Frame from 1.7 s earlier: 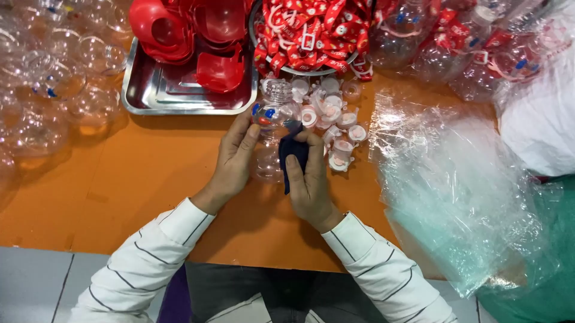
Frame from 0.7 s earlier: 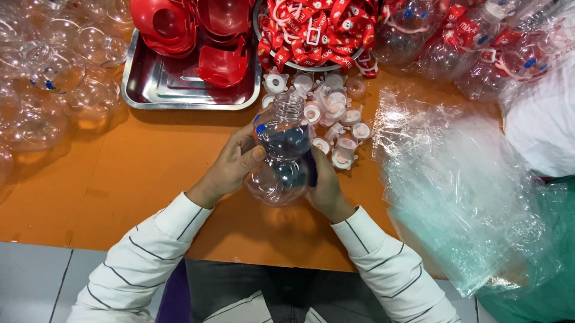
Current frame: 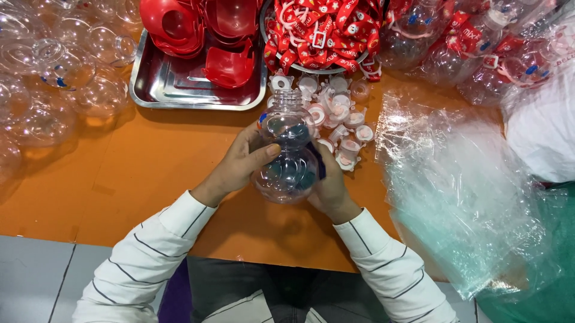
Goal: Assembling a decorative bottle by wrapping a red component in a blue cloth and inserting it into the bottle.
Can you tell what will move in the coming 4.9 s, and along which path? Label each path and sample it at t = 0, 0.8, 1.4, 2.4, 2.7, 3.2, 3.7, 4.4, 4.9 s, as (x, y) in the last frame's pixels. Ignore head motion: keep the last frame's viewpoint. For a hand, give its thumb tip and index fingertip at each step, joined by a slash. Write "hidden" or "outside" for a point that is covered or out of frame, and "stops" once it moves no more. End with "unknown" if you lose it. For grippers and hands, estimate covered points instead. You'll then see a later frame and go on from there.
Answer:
clear snowman-shaped bottle: (287, 151) (273, 133) (267, 121) (258, 122) (246, 114) (254, 124) (271, 150) (264, 139) (263, 130)
dark blue cloth: (305, 161) (303, 152) (299, 145) (289, 138) (284, 140) (277, 146) (297, 157) (288, 158) (309, 142)
left hand: (280, 148)/(292, 128) (281, 139)/(273, 108) (250, 121)/(249, 93) (260, 121)/(256, 102) (266, 118)/(245, 101) (262, 125)/(248, 102) (238, 134)/(273, 116) (276, 147)/(235, 103) (262, 125)/(234, 92)
right hand: (313, 137)/(292, 138) (291, 165)/(300, 132) (280, 165)/(303, 123) (275, 174)/(270, 140) (259, 183)/(246, 156) (279, 178)/(267, 147) (275, 208)/(290, 129) (304, 138)/(276, 139) (295, 150)/(294, 133)

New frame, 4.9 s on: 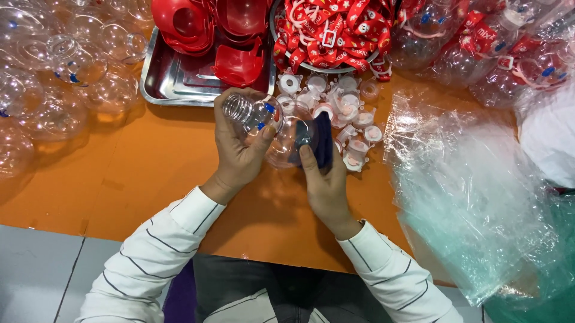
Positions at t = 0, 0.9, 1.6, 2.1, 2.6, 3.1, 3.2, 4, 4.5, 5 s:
clear snowman-shaped bottle: (272, 128) (260, 119) (276, 154) (281, 164) (285, 149) (269, 128) (270, 130) (253, 122) (274, 151) (306, 123)
dark blue cloth: (318, 142) (284, 156) (311, 163) (291, 177) (300, 180) (301, 170) (312, 160) (273, 175) (302, 156) (335, 141)
left hand: (271, 124)/(244, 90) (261, 110)/(256, 99) (275, 132)/(275, 109) (261, 141)/(282, 109) (303, 168)/(270, 115) (284, 138)/(245, 101) (287, 141)/(249, 100) (234, 101)/(230, 91) (280, 138)/(272, 104) (274, 146)/(279, 101)
right hand: (304, 150)/(303, 132) (267, 177)/(260, 157) (278, 202)/(300, 143) (314, 166)/(283, 155) (332, 121)/(273, 151) (309, 137)/(305, 153) (309, 145)/(305, 160) (277, 181)/(264, 162) (269, 211)/(289, 138) (288, 169)/(309, 131)

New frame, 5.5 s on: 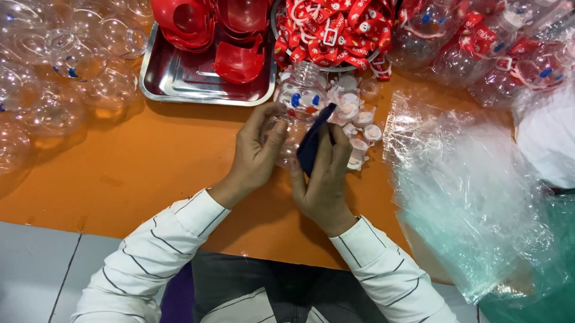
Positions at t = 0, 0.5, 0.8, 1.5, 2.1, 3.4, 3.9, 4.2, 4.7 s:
clear snowman-shaped bottle: (297, 112) (291, 119) (277, 107) (278, 104) (276, 103) (287, 116) (289, 124) (288, 130) (215, 142)
dark blue cloth: (313, 139) (313, 137) (319, 134) (307, 154) (300, 165) (305, 145) (323, 147) (305, 171) (270, 188)
left hand: (284, 124)/(286, 106) (296, 133)/(299, 110) (263, 117)/(279, 99) (256, 113)/(282, 97) (260, 111)/(283, 104) (295, 134)/(296, 110) (297, 160)/(286, 115) (298, 161)/(277, 107) (218, 163)/(207, 119)
right hand: (291, 158)/(318, 125) (311, 157)/(313, 122) (318, 156)/(324, 123) (314, 155)/(309, 145) (299, 159)/(298, 155) (298, 167)/(298, 132) (293, 161)/(292, 152) (301, 147)/(294, 156) (265, 198)/(264, 187)

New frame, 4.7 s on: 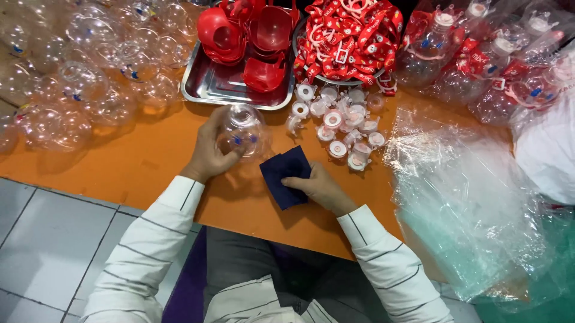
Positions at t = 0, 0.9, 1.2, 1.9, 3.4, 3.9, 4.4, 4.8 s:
clear snowman-shaped bottle: (243, 133) (235, 123) (231, 119) (236, 119) stops
dark blue cloth: (286, 176) (293, 173) (285, 131) (307, 77) (306, 135) (289, 87) (292, 125) (316, 134)
red plastic helmet-shaped shell: (264, 73) (264, 73) (264, 73) (279, 74) (288, 126) (270, 85) (275, 81) (275, 81)
red plastic helmet-shaped shell: hidden hidden hidden (275, 83) (273, 149) (278, 141) (279, 140) (296, 153)
left hand: (245, 147)/(239, 111) (235, 142)/(214, 88) (236, 134)/(202, 83) (228, 134)/(195, 89) (278, 152)/(275, 144) (283, 155)/(285, 153) (281, 151)/(290, 146) (294, 161)/(306, 146)
right hand: (281, 184)/(280, 175) (286, 177)/(284, 169) (288, 136)/(284, 128) (303, 82)/(305, 82) (313, 140)/(306, 126) (296, 91)/(289, 79) (301, 131)/(289, 108) (321, 146)/(319, 125)

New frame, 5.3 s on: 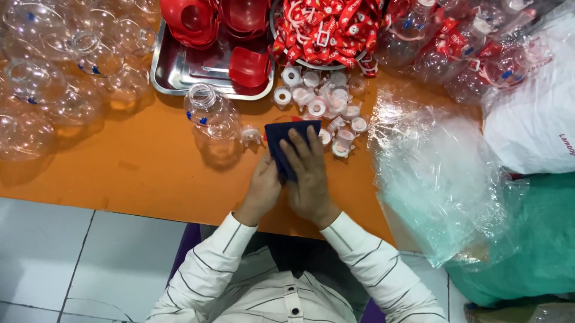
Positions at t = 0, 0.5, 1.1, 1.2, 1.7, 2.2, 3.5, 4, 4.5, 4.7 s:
dark blue cloth: (291, 146) (305, 154) (309, 168) (315, 164) (320, 162) (332, 163) (288, 171) (283, 173) stops
red plastic helmet-shaped shell: (282, 146) (284, 153) (314, 194) (315, 189) (296, 181) (292, 180) (279, 178) (281, 182) stops
left hand: (274, 155)/(287, 141) (292, 171)/(309, 157) (302, 198)/(317, 205) (296, 195)/(318, 196) (291, 187)/(283, 162) (310, 189)/(288, 158) (269, 163)/(289, 158) (262, 163)/(283, 161) (264, 160)/(289, 161) (263, 166)/(285, 164)
right hand: (286, 170)/(281, 140) (300, 179)/(296, 150) (318, 159)/(305, 160) (332, 151)/(311, 158) (329, 154)/(315, 151) (342, 155)/(327, 155) (281, 170)/(282, 161) (294, 179)/(283, 174) (290, 191)/(277, 180) (276, 181)/(272, 165)

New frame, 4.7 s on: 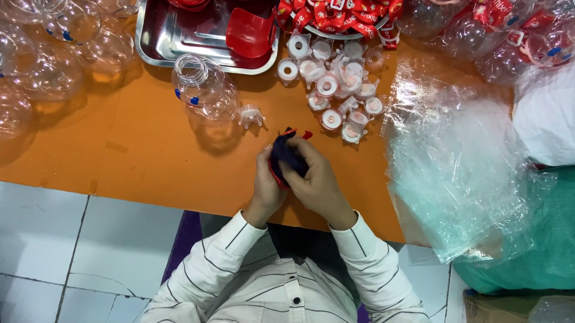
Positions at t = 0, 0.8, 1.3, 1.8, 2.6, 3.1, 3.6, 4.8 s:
dark blue cloth: (287, 157) (271, 161) (293, 131) (307, 74) (315, 79) (318, 73) (319, 89) (313, 102)
red plastic helmet-shaped shell: (281, 163) (294, 153) (300, 122) (324, 65) (328, 75) (324, 78) (319, 73) (326, 80)
left hand: (266, 145)/(291, 143) (274, 134)/(304, 138) (275, 105)/(293, 111) (291, 41)/(311, 47) (299, 53)/(323, 53) (290, 75)/(314, 53) (292, 72)/(321, 63) (301, 73)/(335, 60)
right hand: (281, 164)/(276, 146) (276, 204)/(266, 168) (263, 179)/(278, 129) (273, 130)/(291, 76) (287, 128)/(299, 77) (307, 127)/(306, 75) (309, 95)/(318, 97) (312, 105)/(314, 100)

